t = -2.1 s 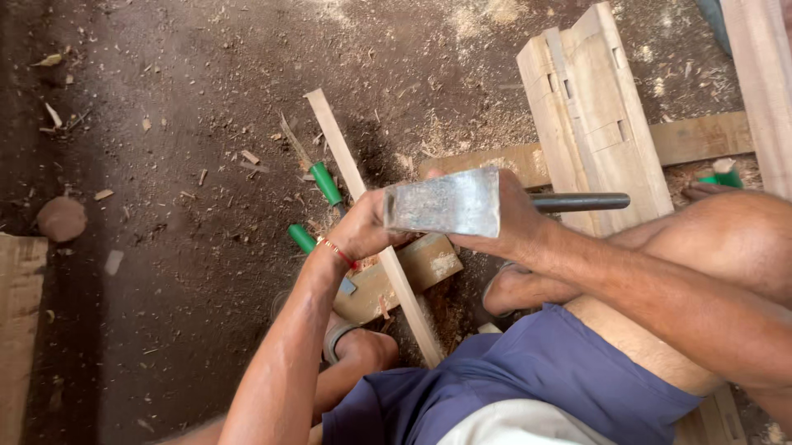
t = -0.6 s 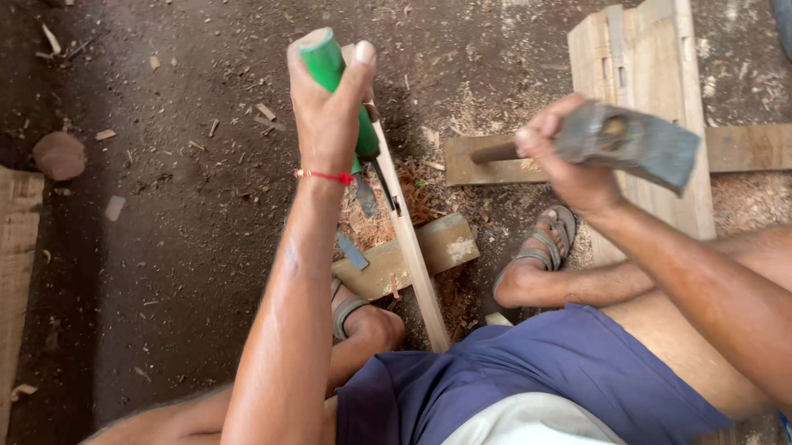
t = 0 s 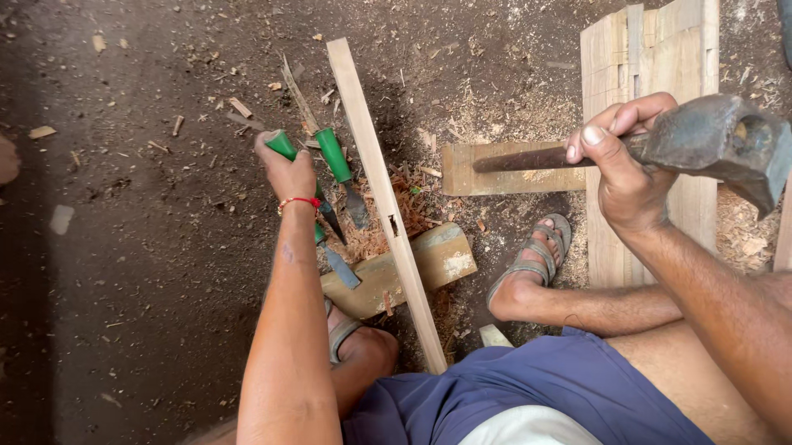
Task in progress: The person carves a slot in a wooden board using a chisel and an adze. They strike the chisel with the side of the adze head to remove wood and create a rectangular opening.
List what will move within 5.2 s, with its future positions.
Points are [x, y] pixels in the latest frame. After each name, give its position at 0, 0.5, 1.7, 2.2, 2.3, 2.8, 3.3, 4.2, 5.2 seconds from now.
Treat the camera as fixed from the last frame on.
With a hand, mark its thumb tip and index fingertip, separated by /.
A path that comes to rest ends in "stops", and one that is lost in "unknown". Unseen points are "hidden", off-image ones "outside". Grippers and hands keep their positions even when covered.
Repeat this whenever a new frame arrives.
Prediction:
adze with dark wooden handle: [708, 142] [701, 126] [747, 57] [755, 48] [754, 44] [757, 47] [754, 49] [734, 65] [604, 158]
wide green-handled chisel: [338, 166] [338, 156] [440, 197] [449, 194] [451, 192] [449, 206] [459, 212] [454, 212] [450, 220]
left hand: [300, 154]/[257, 130] [354, 174]/[323, 157] [465, 227]/[461, 195] [456, 217]/[468, 190] [454, 219]/[468, 185] [451, 237]/[470, 210] [456, 240]/[471, 218] [453, 239]/[469, 219] [449, 247]/[465, 228]
right hand: [594, 127]/[624, 131] [585, 118]/[616, 117] [624, 68]/[648, 62] [625, 66]/[650, 55] [623, 64]/[648, 55] [628, 67]/[653, 55] [622, 67]/[645, 58] [604, 83]/[630, 71] [506, 205]/[514, 183]

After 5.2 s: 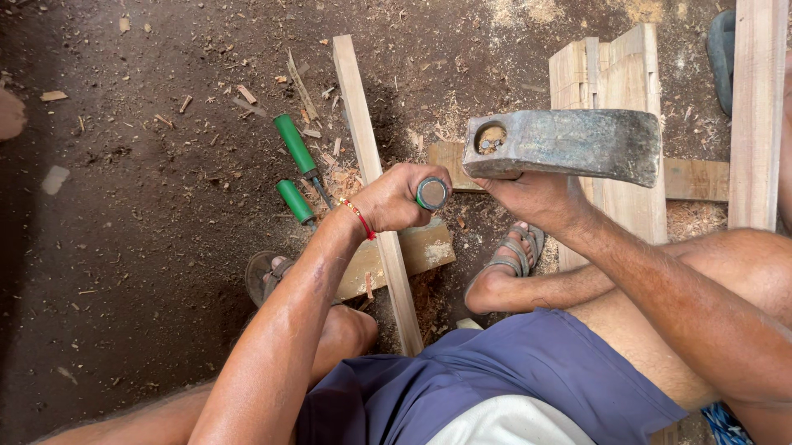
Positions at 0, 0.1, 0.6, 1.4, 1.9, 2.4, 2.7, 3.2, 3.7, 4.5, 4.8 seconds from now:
adze with dark wooden handle: [554, 143] [553, 146] [539, 149] [487, 188] [493, 193] [449, 199] [443, 198] [553, 242] [565, 217] [560, 220] [557, 221]
wide green-handled chisel: [429, 194] [429, 193] [429, 194] [415, 192] [409, 199] [421, 188] [429, 181] [444, 167] [436, 184] [435, 191] [432, 184]
left hand: [427, 219]/[443, 202] [428, 219]/[442, 201] [427, 220]/[442, 202] [421, 222]/[435, 205] [422, 224]/[430, 209] [421, 231]/[435, 205] [420, 222]/[427, 201] [440, 197]/[457, 167] [434, 211]/[448, 187] [430, 217]/[446, 195] [430, 213]/[443, 194]
right hand: [478, 181]/[485, 165] [478, 184]/[485, 170] [475, 190]/[481, 172] [458, 205]/[461, 194] [458, 197]/[458, 184] [449, 206]/[440, 184] [443, 207]/[440, 193] [456, 258]/[479, 244] [478, 229]/[498, 223] [471, 234]/[490, 226] [467, 234]/[488, 227]

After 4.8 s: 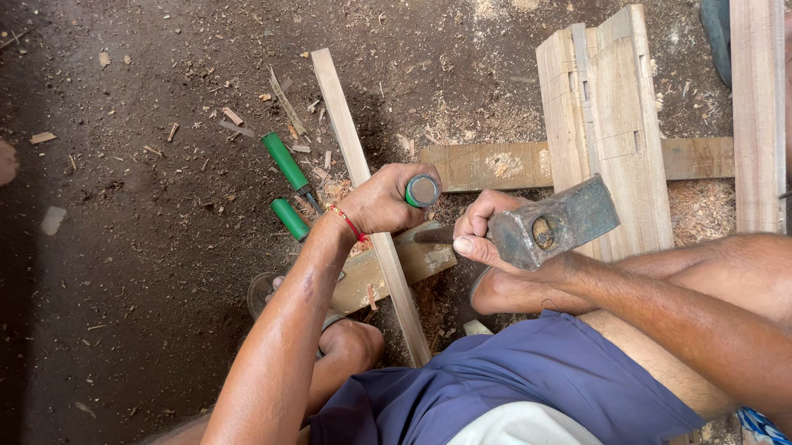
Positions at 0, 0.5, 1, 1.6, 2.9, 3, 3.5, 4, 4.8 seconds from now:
adze with dark wooden handle: [549, 224] [550, 189] [495, 193] [458, 189] [637, 95] [631, 97] [605, 111] [523, 166] [426, 220]
wide green-handled chisel: [421, 192] [417, 197] [405, 196] hidden [420, 168] [422, 179] [409, 193] [407, 202] hidden
left hand: [421, 221]/[433, 200] [418, 223]/[430, 203] [411, 223]/[430, 197] [414, 219]/[428, 194] [429, 197]/[440, 172] [430, 205]/[441, 180] [415, 218]/[426, 196] [414, 222]/[424, 205] [411, 237]/[419, 211]
right hand: [458, 245]/[480, 234] [448, 216]/[471, 206] [453, 202]/[457, 184] [451, 217]/[449, 166] [515, 133]/[528, 122] [511, 140]/[525, 129] [493, 158]/[503, 143] [463, 193]/[464, 174] [418, 214]/[414, 195]

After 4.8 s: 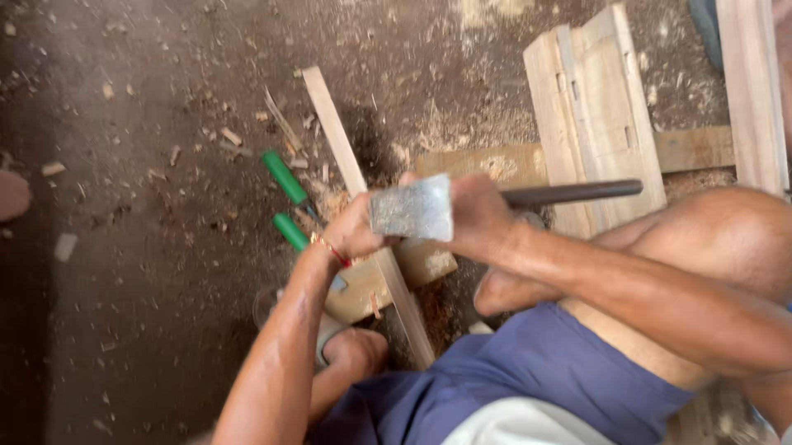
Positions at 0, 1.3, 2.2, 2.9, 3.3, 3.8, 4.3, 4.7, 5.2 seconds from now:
adze with dark wooden handle: [417, 210] [508, 196] [526, 187] [432, 203] [484, 198] [401, 213] [566, 183] [546, 179] [495, 209]
wide green-handled chisel: hidden [395, 194] [392, 184] hidden hidden hidden [400, 156] [393, 174] [396, 192]
left hand: [407, 227]/[415, 200] [409, 212]/[411, 195] [400, 209]/[407, 185] [422, 215]/[419, 193] [414, 206]/[420, 176] [406, 222]/[406, 199] [412, 181]/[419, 156] [403, 200]/[411, 175] [405, 212]/[413, 191]
right hand: [409, 205]/[404, 186] [427, 219]/[445, 193] [438, 219]/[451, 208] [414, 192]/[423, 184] [449, 200]/[433, 167] [438, 197]/[421, 180] [461, 203]/[476, 178] [448, 202]/[472, 183] [437, 209]/[446, 178]

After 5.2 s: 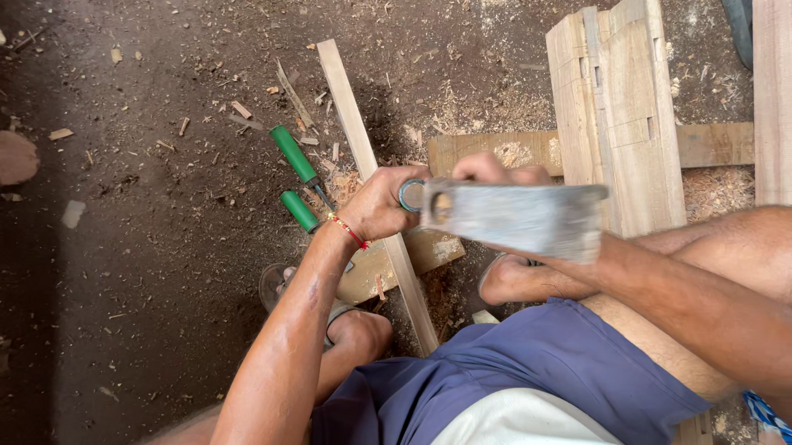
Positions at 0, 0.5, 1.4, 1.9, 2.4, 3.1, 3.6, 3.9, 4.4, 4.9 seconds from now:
adze with dark wooden handle: [510, 218] [442, 201] [558, 194] [552, 169] [539, 173] stops
wide green-handled chisel: [410, 197] [386, 193] [367, 113] [353, 207] [363, 216] stops
left hand: [418, 216]/[426, 196] [422, 215]/[430, 188] [382, 140]/[383, 97] [378, 216]/[369, 196] [394, 222]/[384, 211] stops
right hand: [452, 216]/[461, 185] [435, 179]/[439, 192] [457, 229]/[474, 216] [461, 203]/[487, 196] [452, 210]/[469, 202] stops

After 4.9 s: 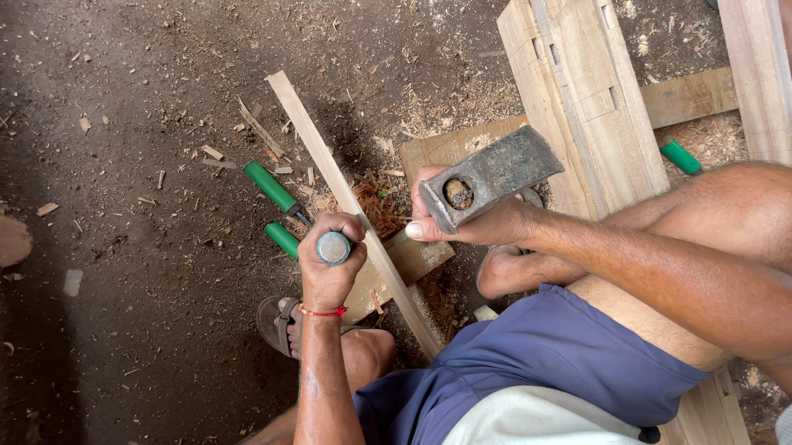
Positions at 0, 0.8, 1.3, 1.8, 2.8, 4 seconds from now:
adze with dark wooden handle: [489, 177] [441, 151] [358, 223] [371, 243] [370, 275] [496, 125]
left hand: [364, 249]/[354, 239] [369, 242]/[362, 232] [375, 234]/[359, 211] [378, 234]/[360, 212] [368, 237]/[361, 230] [358, 247]/[347, 235]
right hand: [410, 234]/[427, 219] [393, 215]/[377, 189] [371, 228]/[383, 205] [376, 227]/[375, 217] [413, 250]/[405, 237] [417, 218]/[430, 191]

